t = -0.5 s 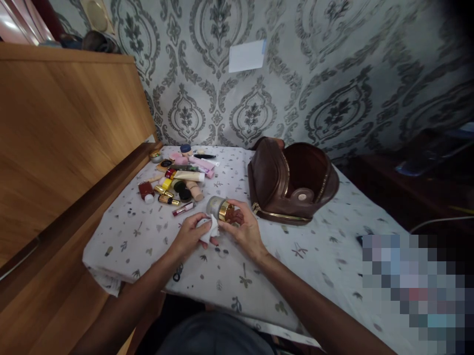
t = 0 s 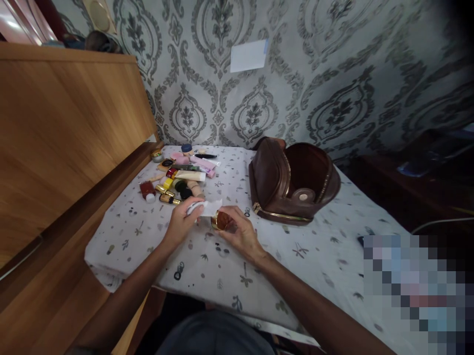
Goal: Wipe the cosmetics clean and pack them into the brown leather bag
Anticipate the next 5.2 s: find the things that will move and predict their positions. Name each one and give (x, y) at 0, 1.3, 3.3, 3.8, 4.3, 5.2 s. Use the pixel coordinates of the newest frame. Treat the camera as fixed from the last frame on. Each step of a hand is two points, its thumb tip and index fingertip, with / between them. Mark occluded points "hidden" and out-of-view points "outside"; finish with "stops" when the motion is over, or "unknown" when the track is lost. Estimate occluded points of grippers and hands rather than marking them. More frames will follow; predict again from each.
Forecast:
white wipe: (207, 207) (207, 220) (209, 207) (210, 207) (210, 209) hidden
frosted jar with gold lid: (217, 219) (224, 208) (284, 163) (283, 164) (288, 162) hidden
left hand: (202, 206)/(205, 204) (211, 214)/(212, 205) (214, 206)/(210, 195) stops
right hand: (214, 230)/(215, 212) (235, 206)/(231, 209) (279, 166)/(282, 163) (276, 169)/(278, 165) (282, 158)/(286, 160) (207, 218)/(218, 231)

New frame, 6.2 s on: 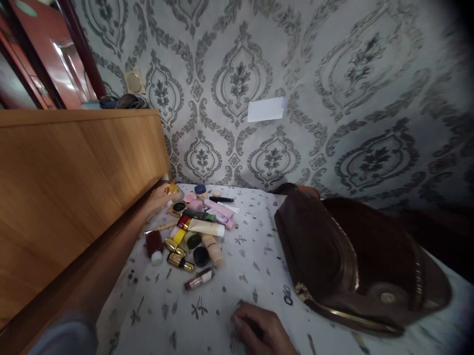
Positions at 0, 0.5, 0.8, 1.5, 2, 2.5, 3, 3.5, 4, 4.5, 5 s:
white wipe: hidden (235, 317) (240, 317) (240, 302) (263, 347) (236, 309) (226, 306) (235, 315) (246, 326) (244, 300) hidden
frosted jar with gold lid: (172, 190) (247, 308) (253, 319) (247, 315) (258, 335) (236, 329) (246, 314) (243, 302) (257, 326) (264, 318) (253, 317)
left hand: (180, 196)/(175, 192) (264, 354)/(251, 311) (248, 321)/(248, 294) (239, 299)/(241, 287) (262, 340)/(266, 306) (235, 299)/(243, 296) (229, 285)/(236, 288) (261, 324)/(238, 274) (246, 295)/(249, 288) (251, 299)/(256, 287) (259, 319)/(256, 285)
right hand: (233, 314)/(236, 337) (240, 337)/(245, 282) (240, 343)/(246, 290) (240, 343)/(244, 294) (248, 341)/(243, 297) outside/(234, 306) (238, 346)/(245, 297) (247, 343)/(252, 282) outside/(246, 291) (268, 338)/(257, 301) (274, 318)/(257, 306)

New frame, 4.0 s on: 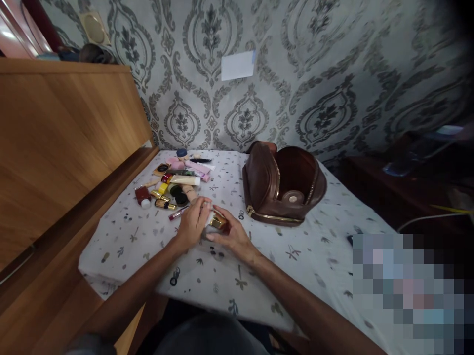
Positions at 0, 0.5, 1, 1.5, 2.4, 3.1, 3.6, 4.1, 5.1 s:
white wipe: (208, 222) (208, 210) hidden hidden (201, 226) (201, 226) hidden hidden (208, 219)
frosted jar with gold lid: (216, 223) (220, 216) (214, 218) (217, 228) (212, 218) (217, 225) (212, 227) (211, 234) (215, 225)
left hand: (208, 205)/(213, 204) (212, 207)/(217, 203) (216, 217)/(216, 201) (226, 234)/(226, 210) (206, 201)/(214, 210) (205, 205)/(210, 215) unknown
right hand: (206, 236)/(211, 207) (217, 219)/(217, 210) (223, 211)/(216, 212) (217, 216)/(223, 221) (219, 221)/(217, 206) (207, 241)/(213, 209) (205, 242)/(212, 207) (202, 249)/(207, 212) (208, 242)/(214, 214)

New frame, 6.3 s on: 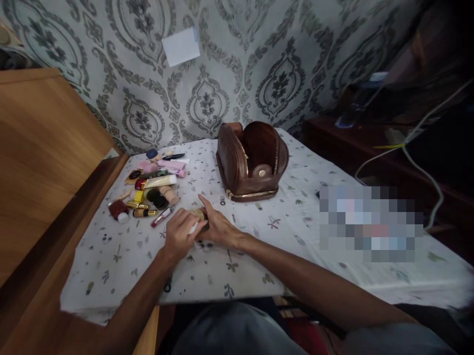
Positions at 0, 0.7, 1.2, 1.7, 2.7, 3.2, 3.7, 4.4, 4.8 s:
white wipe: (193, 228) (200, 219) (188, 215) hidden hidden (192, 211) (177, 219) (197, 220) (182, 213)
frosted jar with gold lid: (199, 219) (200, 226) (198, 222) (204, 219) (206, 226) (197, 228) (195, 220) (202, 227) (194, 223)
left hand: (202, 219)/(199, 226) (207, 219)/(206, 212) (187, 216)/(199, 204) (206, 222)/(209, 208) (202, 231)/(208, 210) (195, 208)/(198, 205) (176, 217)/(180, 210) (196, 217)/(198, 210) (186, 204)/(187, 208)
right hand: (196, 237)/(198, 191) (194, 236)/(196, 195) (192, 238)/(196, 194) (197, 234)/(198, 193) (197, 235)/(192, 219) (193, 241)/(189, 221) (191, 237)/(192, 213) (194, 236)/(192, 216) (189, 242)/(187, 214)

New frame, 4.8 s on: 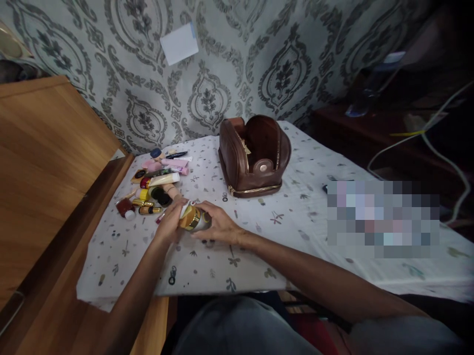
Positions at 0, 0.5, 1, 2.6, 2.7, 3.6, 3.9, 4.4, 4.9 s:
white wipe: (184, 209) (187, 216) (192, 204) (203, 211) (203, 211) (203, 212) (203, 212) (202, 212) (189, 208)
frosted jar with gold lid: (196, 219) (198, 204) (207, 197) hidden hidden hidden (253, 161) stops
left hand: (188, 201)/(190, 205) (190, 197)/(197, 198) (203, 191)/(198, 193) (211, 199)/(210, 204) (211, 199)/(210, 204) (210, 199)/(210, 204) (210, 199)/(211, 203) (211, 200)/(211, 204) (194, 197)/(196, 200)
right hand: (191, 237)/(189, 210) (195, 219)/(197, 193) (200, 211)/(202, 182) unknown

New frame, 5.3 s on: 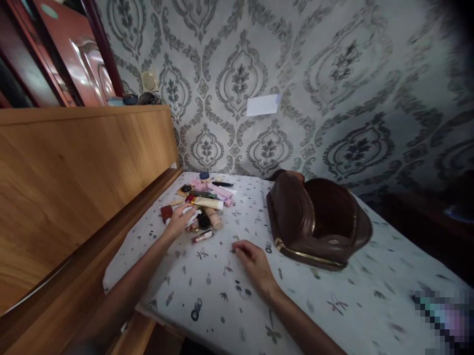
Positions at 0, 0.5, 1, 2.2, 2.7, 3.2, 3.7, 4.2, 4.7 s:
white wipe: (190, 214) (175, 184) hidden (229, 244) (238, 243) (216, 234) (229, 240) (237, 263) (244, 260)
round pink compact: (196, 182) (196, 182) (198, 181) (238, 244) (232, 255) (229, 247) (236, 253) (249, 263) (265, 266)
left hand: (198, 207)/(196, 209) (182, 180)/(181, 182) (201, 174)/(200, 173) (233, 255)/(238, 227) (236, 244)/(244, 238) (225, 227)/(221, 238) (238, 240)/(234, 244) (240, 248)/(238, 261) (246, 262)/(247, 256)
right hand: (236, 247)/(231, 247) (236, 248)/(231, 249) (240, 249)/(233, 249) (236, 249)/(238, 250) (231, 258)/(230, 251) (231, 256)/(228, 248) (233, 258)/(235, 253) (255, 272)/(253, 251) (258, 269)/(258, 253)

